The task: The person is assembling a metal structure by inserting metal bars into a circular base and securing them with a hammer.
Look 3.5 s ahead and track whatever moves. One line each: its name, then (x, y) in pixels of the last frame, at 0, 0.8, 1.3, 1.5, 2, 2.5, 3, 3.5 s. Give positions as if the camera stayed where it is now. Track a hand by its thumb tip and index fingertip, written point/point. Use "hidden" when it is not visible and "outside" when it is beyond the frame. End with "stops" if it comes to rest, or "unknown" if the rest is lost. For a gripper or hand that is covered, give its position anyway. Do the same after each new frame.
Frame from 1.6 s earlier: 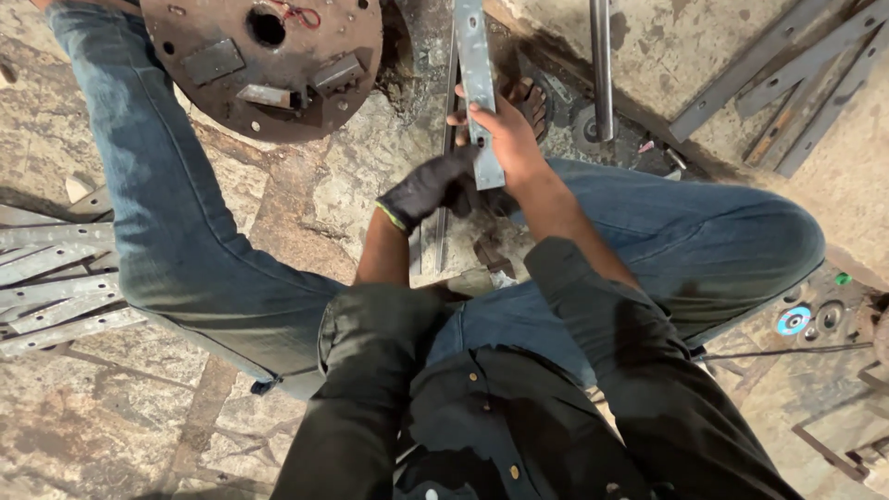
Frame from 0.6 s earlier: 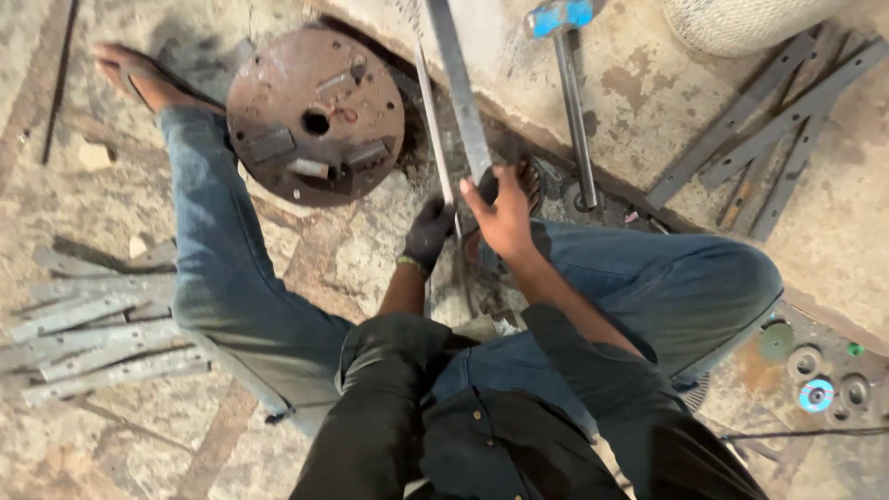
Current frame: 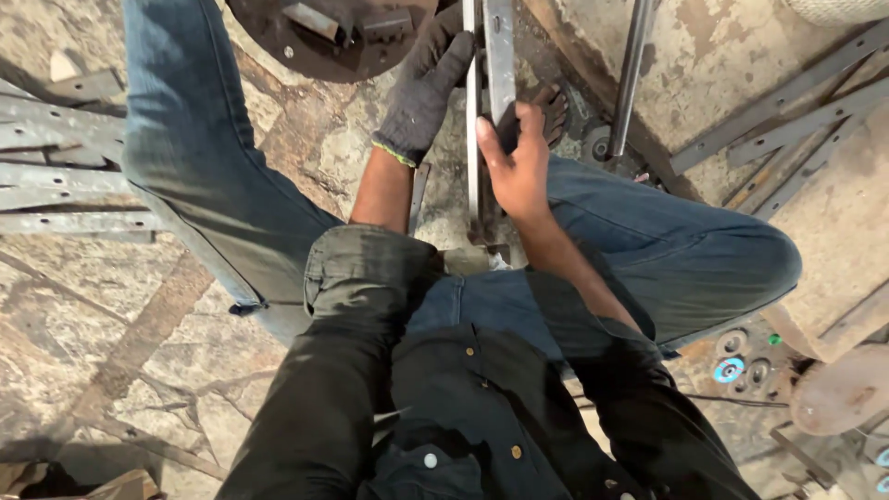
flat grey metal bar with holes: (501, 56) (478, 73) (470, 73) (476, 75) (470, 85) (475, 78) (474, 42) (486, 75)
long narrow steel straightedge: (472, 83) (468, 94) (460, 94) (469, 100) (463, 109) (463, 99) (464, 72) (479, 101)
left hand: (465, 45)/(475, 14) (473, 33)/(455, 44) (458, 34)/(446, 48) (464, 42)/(449, 60) (459, 53)/(444, 63) (465, 39)/(456, 58) (471, 35)/(446, 48) (477, 74)/(470, 28)
right hand: (484, 121)/(503, 113) (467, 128)/(480, 112) (466, 126)/(476, 106) (465, 128)/(478, 107) (466, 128)/(462, 127) (484, 123)/(471, 109) (474, 137)/(475, 107) (480, 135)/(479, 124)

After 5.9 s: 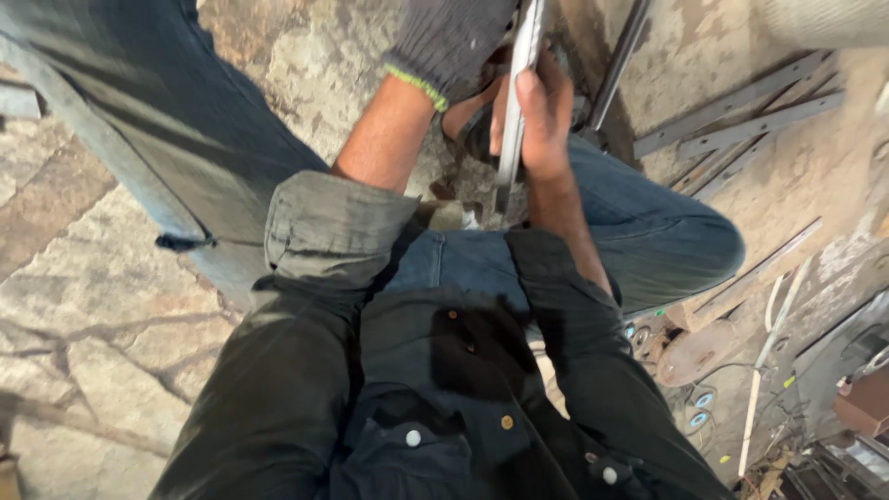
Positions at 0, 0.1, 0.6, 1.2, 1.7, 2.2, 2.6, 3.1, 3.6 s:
flat grey metal bar with holes: (532, 28) (537, 6) outside outside outside outside outside outside outside
long narrow steel straightedge: (521, 49) (524, 33) outside outside outside outside outside outside outside
right hand: (529, 74)/(505, 69) (531, 75)/(504, 69) (530, 78)/(503, 80) (532, 93)/(498, 78) (534, 93)/(500, 82) (521, 70)/(521, 52) (505, 66)/(524, 17) (478, 66)/outside (480, 71)/outside

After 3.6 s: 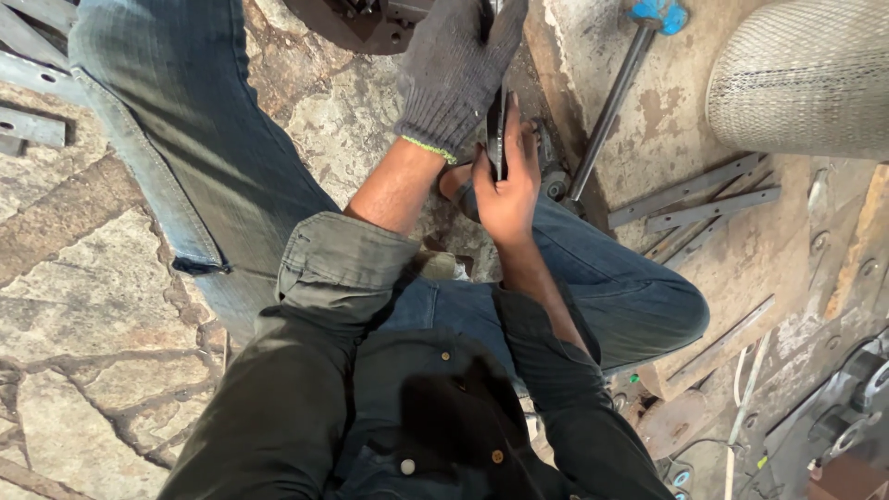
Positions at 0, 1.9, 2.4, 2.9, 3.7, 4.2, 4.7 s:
flat grey metal bar with holes: (501, 62) (482, 119) (490, 114) (493, 103) (494, 98) (492, 94) (491, 82)
long narrow steel straightedge: (495, 83) (475, 125) (483, 120) (487, 115) (487, 109) (485, 105) (472, 87)
right hand: (482, 150)/(516, 98) (504, 140)/(471, 160) (515, 143)/(473, 165) (518, 144)/(475, 168) (520, 139)/(477, 164) (513, 149)/(478, 162) (474, 152)/(495, 146)

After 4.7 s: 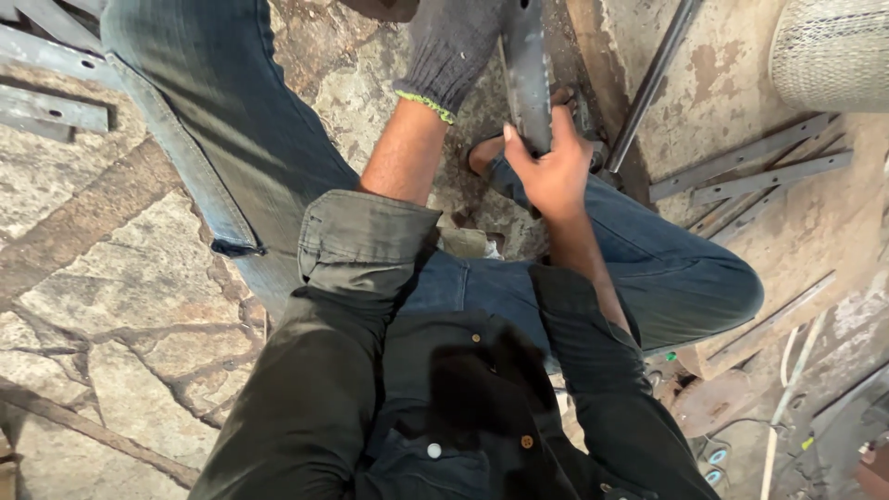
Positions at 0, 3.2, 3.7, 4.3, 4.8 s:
flat grey metal bar with holes: (526, 49) (495, 118) (493, 59) (457, 23) (442, 19)
long narrow steel straightedge: (506, 56) (515, 110) (531, 51) (458, 34) (436, 37)
left hand: outside (453, 86)/(464, 92) outside outside outside
right hand: (507, 127)/(531, 119) (513, 150)/(535, 118) (537, 151)/(555, 120) (515, 166)/(542, 172) (509, 173)/(533, 176)

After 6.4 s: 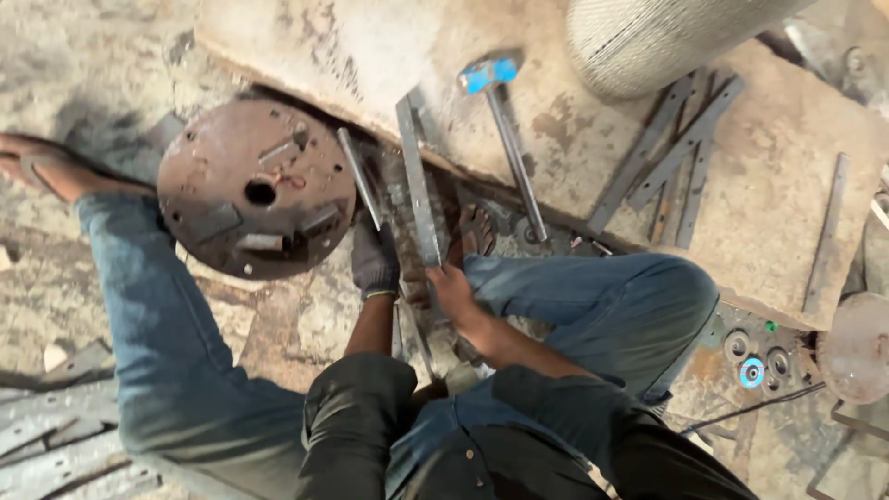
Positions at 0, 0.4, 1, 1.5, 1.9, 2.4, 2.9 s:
flat grey metal bar with holes: (420, 187) (401, 197) (392, 196) (374, 204) (366, 167) (429, 226) (421, 211)
long narrow steel straightedge: (386, 250) (380, 227) (400, 261) stops
blue-headed hammer with steel handle: (510, 143) (510, 143) (510, 143) (510, 143) (496, 147) (501, 247) (436, 187)
left hand: (386, 225)/(368, 213) (379, 258)/(358, 238) (407, 259)/(415, 262) (418, 285)/(416, 274) (393, 255)/(392, 261) (440, 264)/(429, 266) (423, 257)/(421, 270)
right hand: (429, 268)/(427, 272) (424, 253)/(419, 260) (427, 244)/(426, 239) (459, 191)/(489, 167) (492, 188)/(519, 173) (496, 277)/(499, 284) (431, 197)/(441, 208)

